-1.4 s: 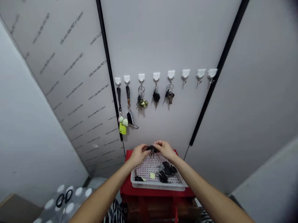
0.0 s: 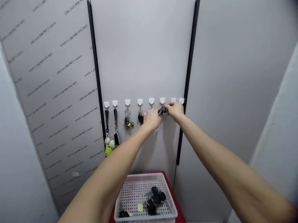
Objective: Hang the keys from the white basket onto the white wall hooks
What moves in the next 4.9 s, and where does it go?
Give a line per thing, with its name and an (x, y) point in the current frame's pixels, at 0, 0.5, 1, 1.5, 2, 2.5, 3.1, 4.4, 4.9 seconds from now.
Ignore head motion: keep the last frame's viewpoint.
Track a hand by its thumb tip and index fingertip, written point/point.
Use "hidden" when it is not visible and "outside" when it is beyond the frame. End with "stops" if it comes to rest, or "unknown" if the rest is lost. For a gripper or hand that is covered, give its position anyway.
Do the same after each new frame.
black keys with silver clip: (151, 207) (151, 207) (151, 207) (148, 198) (148, 191) (151, 184) (152, 180) (173, 119) (172, 122)
bunch of black-headed keys: (158, 195) (158, 195) (158, 195) (158, 195) (158, 195) (158, 195) (158, 195) (158, 195) (154, 189)
left hand: (160, 117)/(160, 113) (152, 154)/(154, 147) (145, 198)/(151, 197) (142, 200)/(147, 191) (143, 184)/(143, 186) (148, 186)/(147, 184) (145, 184)/(147, 183) (170, 125)/(173, 122) (148, 189)/(151, 184)
right hand: (164, 105)/(164, 107) (162, 141)/(159, 139) (158, 200)/(155, 196) (151, 198)/(149, 194) (152, 187)/(146, 188) (151, 176)/(149, 177) (154, 174)/(153, 174) (174, 111)/(173, 112) (162, 193)/(159, 190)

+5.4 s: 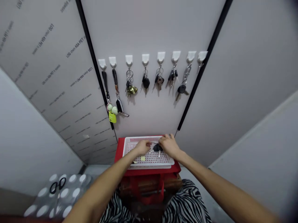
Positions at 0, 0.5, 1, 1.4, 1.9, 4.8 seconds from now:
bunch of black-headed keys: (157, 148) (163, 126) (184, 110) (207, 71) (201, 74) (199, 76)
left hand: (149, 149)/(152, 145) (163, 126)/(164, 125) (182, 113)/(183, 110) (201, 83)/(203, 71) (193, 94)/(194, 86) unknown
right hand: (160, 144)/(160, 146) (165, 122)/(165, 125) (183, 106)/(179, 105) (208, 65)/(204, 64) (209, 68)/(206, 68) (168, 110)/(166, 108)

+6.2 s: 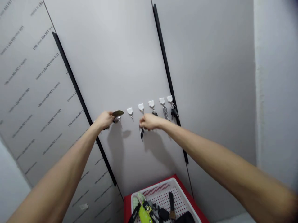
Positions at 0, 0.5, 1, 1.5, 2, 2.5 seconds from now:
key bunch with gold bells: (115, 116) (152, 207) (152, 207) hidden hidden hidden
key bunch with black and copper keys: (142, 131) (163, 199) (163, 199) (163, 199) (163, 199) hidden
black keys with silver clip: (166, 114) (166, 114) (168, 108) (173, 119) (170, 118) hidden
bunch of black-headed keys: (174, 113) (174, 113) (173, 112) (171, 110) (175, 122) hidden
left hand: (114, 117)/(116, 119) (147, 172)/(149, 169) (155, 115)/(155, 117) (154, 108)/(154, 108) (149, 110)/(153, 111) (148, 113)/(152, 113)
right hand: (142, 126)/(141, 128) (163, 141)/(159, 138) (167, 103)/(165, 106) (173, 112)/(171, 113) (162, 113)/(161, 115) (160, 148)/(156, 143)

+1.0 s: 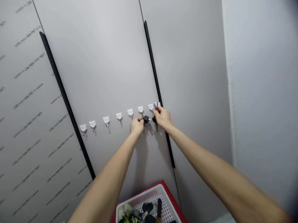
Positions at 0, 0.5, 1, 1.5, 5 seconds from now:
black keys with silver clip: (156, 114) (160, 125) (157, 124) hidden hidden
bunch of black-headed keys: (161, 118) (159, 116) (162, 128) hidden hidden
left hand: (143, 120)/(144, 123) (142, 113)/(143, 114) (137, 116)/(141, 116) (137, 118)/(140, 118) outside
right hand: (154, 109)/(153, 112) (160, 118)/(159, 119) (149, 119)/(148, 120) (147, 153)/(144, 148) (155, 214)/(153, 216)

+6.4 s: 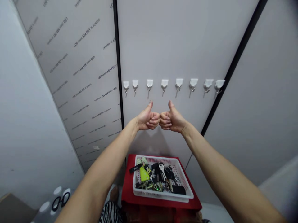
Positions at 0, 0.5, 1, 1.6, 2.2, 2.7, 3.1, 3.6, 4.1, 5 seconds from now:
black strap keychain with neon green tag: (143, 171) (143, 171) (143, 171) (144, 172) (147, 168) (145, 166) (145, 165) (143, 164) (135, 135) (130, 122)
left hand: (152, 101)/(152, 119) (146, 136)/(145, 143) (137, 169)/(137, 162) (141, 164)/(144, 160) (148, 159)/(149, 157) (146, 158)/(148, 152) (147, 153)/(148, 152) (146, 144)/(145, 144) (132, 113)/(131, 115) (126, 115)/(125, 112)
right hand: (170, 101)/(170, 118) (151, 142)/(154, 152) (151, 170)/(149, 168) (151, 167)/(149, 165) (160, 149)/(154, 151) (150, 148)/(151, 144) (147, 151)/(146, 146) (147, 139)/(148, 141) (132, 106)/(137, 109) (132, 109)/(133, 112)

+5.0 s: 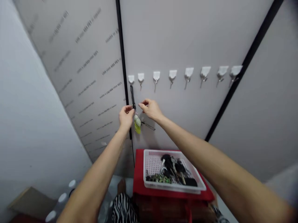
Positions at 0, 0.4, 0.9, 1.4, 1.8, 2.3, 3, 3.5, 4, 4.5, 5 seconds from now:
key bunch with gold bells: hidden (166, 177) (166, 177) (164, 176) (162, 174) (163, 171) (165, 166) (161, 170) (167, 168) (158, 151) (143, 104)
left hand: (134, 111)/(133, 108) (164, 173)/(167, 169) (160, 168)/(164, 164) (158, 160)/(159, 157) (155, 158)/(156, 156) (158, 159)/(157, 157) (161, 163)/(161, 163) (159, 161)/(158, 161) (163, 158)/(165, 157) (154, 138)/(155, 139) (140, 93)/(140, 92)
right hand: (140, 105)/(140, 108) (169, 161)/(168, 162) (174, 164)/(171, 158) (174, 164)/(170, 161) (165, 173)/(163, 167) (167, 161)/(162, 162) (169, 159)/(164, 154) (162, 165)/(158, 162) (165, 154)/(163, 155) (157, 138)/(158, 139) (143, 90)/(143, 93)

